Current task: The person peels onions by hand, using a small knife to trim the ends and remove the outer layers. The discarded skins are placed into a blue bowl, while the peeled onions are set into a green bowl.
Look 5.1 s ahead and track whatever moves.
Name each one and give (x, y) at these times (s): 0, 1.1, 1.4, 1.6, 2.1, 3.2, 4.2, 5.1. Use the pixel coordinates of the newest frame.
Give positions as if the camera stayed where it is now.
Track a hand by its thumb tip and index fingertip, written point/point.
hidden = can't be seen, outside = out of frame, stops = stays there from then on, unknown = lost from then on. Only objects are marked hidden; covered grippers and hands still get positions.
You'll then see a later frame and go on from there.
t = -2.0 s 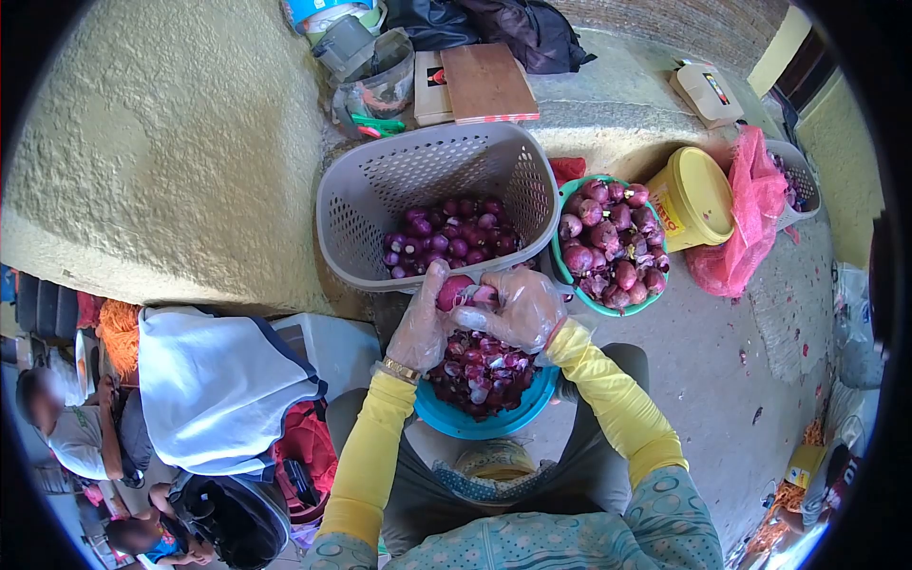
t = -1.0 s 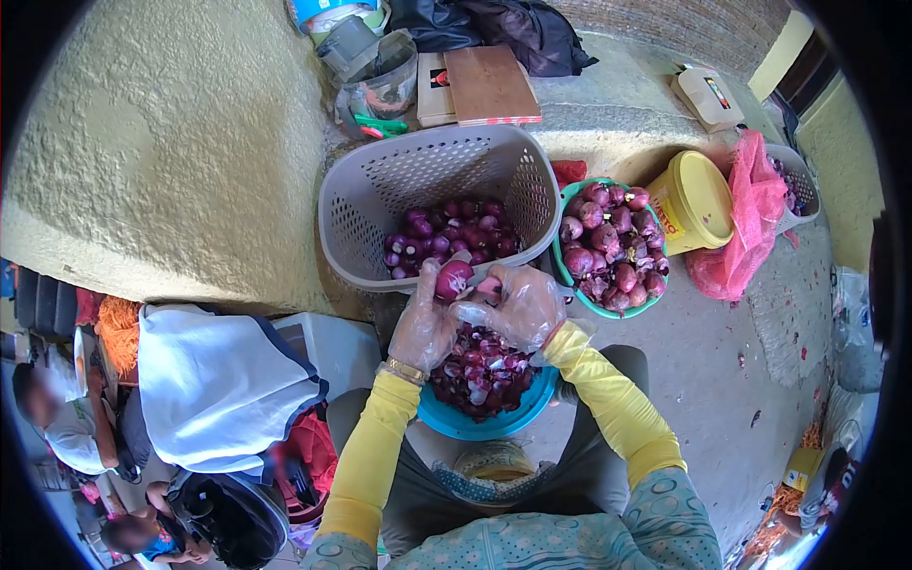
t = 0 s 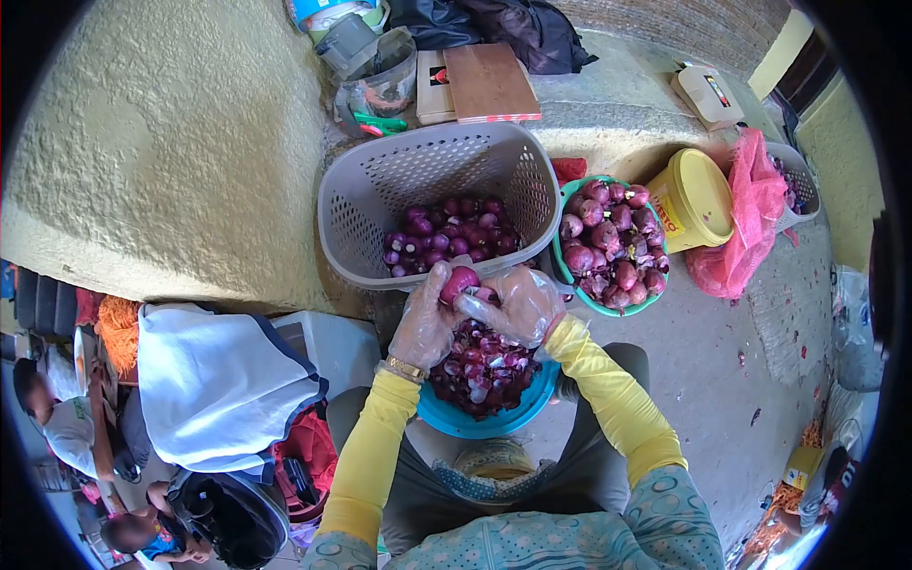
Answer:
peeled purple onion: (460, 285) (443, 290) (444, 289) (446, 289) (452, 291) (457, 303) (427, 290) (449, 292)
small red-handled knife: (484, 294) (474, 328) (477, 330) (484, 297) (481, 296) (482, 311) (483, 332) (484, 285)
left hand: (433, 264)/(463, 263) (424, 259)/(454, 270) (421, 258)/(455, 267) (423, 258)/(455, 267) (433, 263)/(464, 269) (453, 289)/(453, 268) (413, 258)/(448, 264) (416, 255)/(460, 263)
right hand: (463, 299)/(480, 298) (460, 353)/(482, 334) (464, 360)/(480, 330) (461, 348)/(480, 310) (456, 318)/(476, 301) (461, 328)/(491, 317) (462, 353)/(488, 340) (455, 314)/(477, 290)

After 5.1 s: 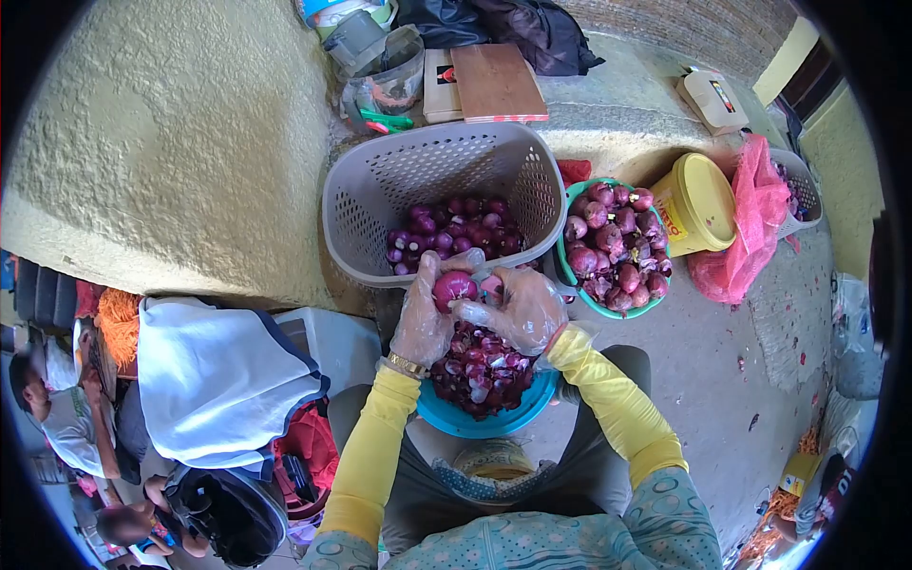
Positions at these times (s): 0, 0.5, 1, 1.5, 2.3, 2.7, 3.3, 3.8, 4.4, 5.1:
peeled purple onion: (455, 291) (457, 292) (452, 288) (442, 286) (427, 276) (428, 275) (428, 275) (427, 274) (426, 279) (430, 286)
small red-handled knife: (490, 285) (484, 294) (480, 293) (474, 303) (497, 321) (462, 286) (456, 285) (454, 283) (453, 289) (460, 296)
left hand: (423, 253)/(466, 262) (427, 256)/(469, 272) (416, 261)/(458, 264) (410, 259)/(447, 267) (389, 254)/(428, 245) (385, 260)/(424, 246) (385, 261)/(424, 251) (386, 265)/(422, 253) (379, 267)/(420, 255) (384, 263)/(435, 255)
right hand: (460, 313)/(482, 290) (461, 312)/(480, 296) (459, 301)/(482, 300) (454, 303)/(472, 326) (483, 281)/(470, 288) (465, 302)/(459, 262) (457, 307)/(452, 253) (454, 304)/(450, 257) (456, 308)/(446, 264) (460, 313)/(448, 270)

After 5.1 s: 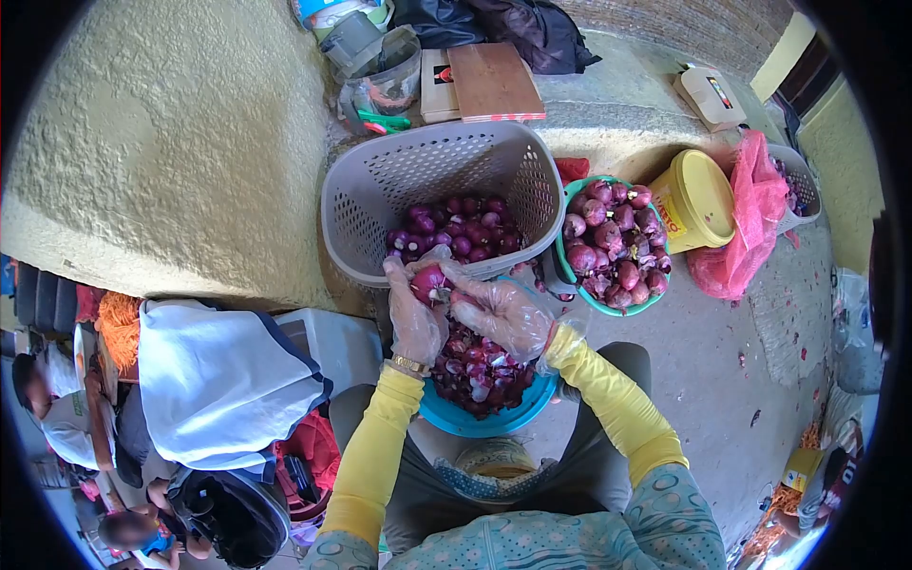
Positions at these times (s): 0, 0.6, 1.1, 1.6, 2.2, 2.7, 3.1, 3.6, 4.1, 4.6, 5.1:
peeled purple onion: (429, 285) (432, 293) (433, 289) (432, 284) (450, 291) (449, 294) (447, 291) (436, 284) (451, 288) (445, 282) (443, 283)
small red-handled knife: (459, 295) (458, 302) (456, 300) (486, 284) (482, 295) (479, 297) (477, 297) (483, 289) (488, 281) (487, 286) (490, 290)
left hand: (383, 263)/(434, 254) (402, 250)/(456, 270) (399, 250)/(452, 267) (390, 250)/(435, 264) (415, 253)/(460, 275) (413, 255)/(454, 280) (411, 254)/(454, 274) (394, 252)/(442, 265) (411, 251)/(463, 261) (433, 259)/(457, 251) (420, 254)/(451, 257)
right hand: (460, 312)/(447, 269) (463, 317)/(444, 280) (462, 317)/(442, 288) (486, 294)/(476, 288) (453, 322)/(489, 301) (455, 316)/(486, 301) (455, 306)/(474, 314) (459, 359)/(479, 330) (462, 315)/(492, 288) (468, 296)/(463, 268) (466, 316)/(461, 279)

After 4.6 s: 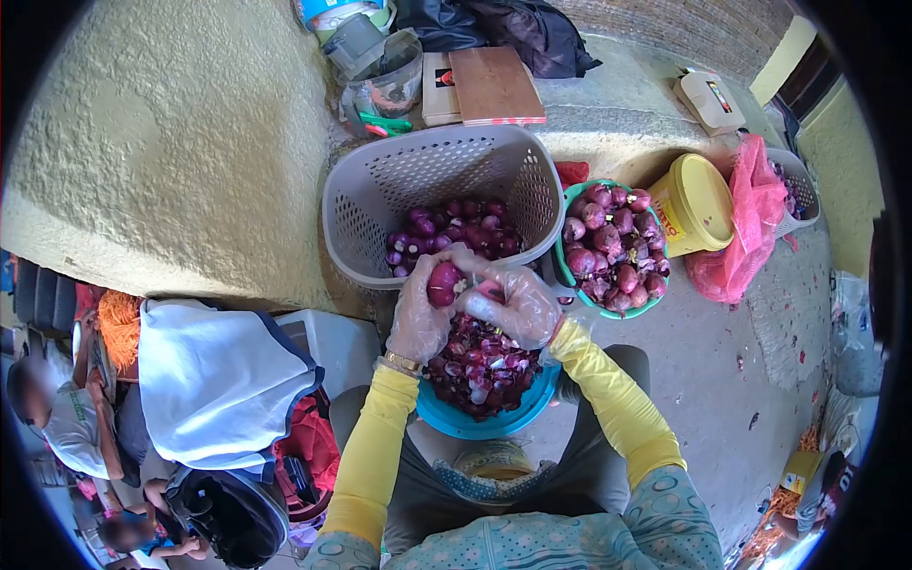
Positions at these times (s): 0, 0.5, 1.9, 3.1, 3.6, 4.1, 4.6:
small red-handled knife: (487, 288) (490, 292) (493, 286) (453, 287) (454, 287) (457, 288) (475, 279)
left hand: (434, 261)/(458, 254) (421, 256)/(452, 259) (451, 265)/(478, 267) (399, 257)/(434, 256) stops
right hand: (468, 297)/(463, 270) (467, 318)/(461, 281) (472, 303)/(474, 292) (462, 306)/(447, 271) (463, 308)/(449, 271) (463, 302)/(444, 273) (478, 288)/(463, 270)

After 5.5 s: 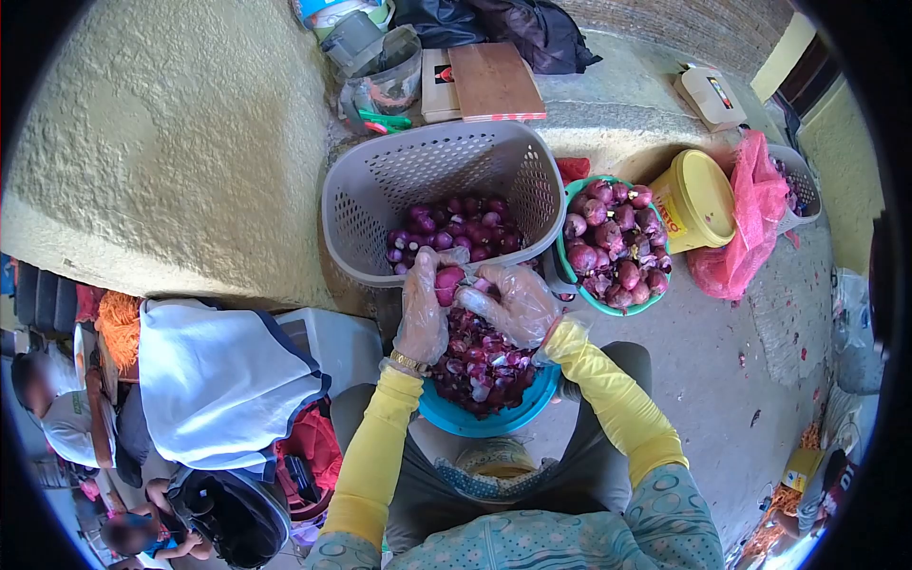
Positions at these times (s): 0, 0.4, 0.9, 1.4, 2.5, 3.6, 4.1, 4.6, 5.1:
peeled purple onion: (449, 285) (452, 292) (435, 273) (460, 289) (445, 279) (444, 262) stops
small red-handled knife: (480, 285) (481, 293) (489, 289) (497, 285) (491, 329) hidden hidden hidden hidden
left hand: (419, 254)/(457, 261) (414, 254)/(458, 271) (400, 249)/(436, 250) (449, 258)/(478, 269) (421, 247)/(457, 257) (465, 276)/(433, 236) (469, 275)/(444, 246) (476, 269)/(444, 236) (425, 251)/(435, 243)
right hand: (465, 298)/(471, 286) (464, 307)/(465, 302) (466, 328)/(483, 312) (472, 311)/(499, 289) (476, 351)/(497, 334) (505, 339)/(506, 330) (513, 345)/(518, 337) stops

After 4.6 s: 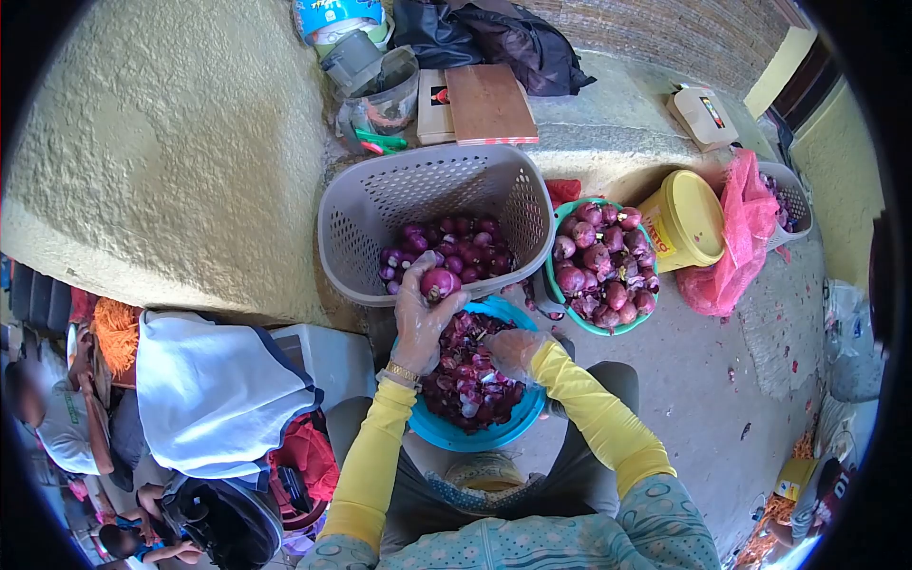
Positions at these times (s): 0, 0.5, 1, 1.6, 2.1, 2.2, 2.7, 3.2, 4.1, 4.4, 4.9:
peeled purple onion: (439, 285) (434, 288) (415, 244) stops
small red-handled knife: hidden hidden hidden hidden hidden hidden (582, 326) (478, 288) (496, 342) (501, 358) (501, 354)
large unpeeled red onion: (617, 296) (617, 296) (617, 296) (616, 294) (616, 293) (617, 293) (561, 283) (434, 308) (420, 312) (435, 357) (448, 351)
left hand: (465, 293)/(436, 260) (418, 273)/(427, 266) (422, 270)/(447, 273) (409, 269)/(432, 268) (411, 271)/(431, 269) (411, 273)/(431, 271) (471, 306)/(458, 263) (469, 330)/(424, 267) (441, 325)/(422, 273) (456, 372)/(430, 318) (469, 363)/(433, 313)
right hand: (503, 361)/(506, 358) (505, 362)/(506, 356) (496, 358)/(500, 351) (603, 278)/(603, 272) (600, 298)/(629, 275) (600, 299)/(630, 276) (578, 277)/(570, 273) (461, 297)/(449, 300) (508, 358)/(492, 330) (509, 399)/(505, 351) (510, 386)/(508, 353)

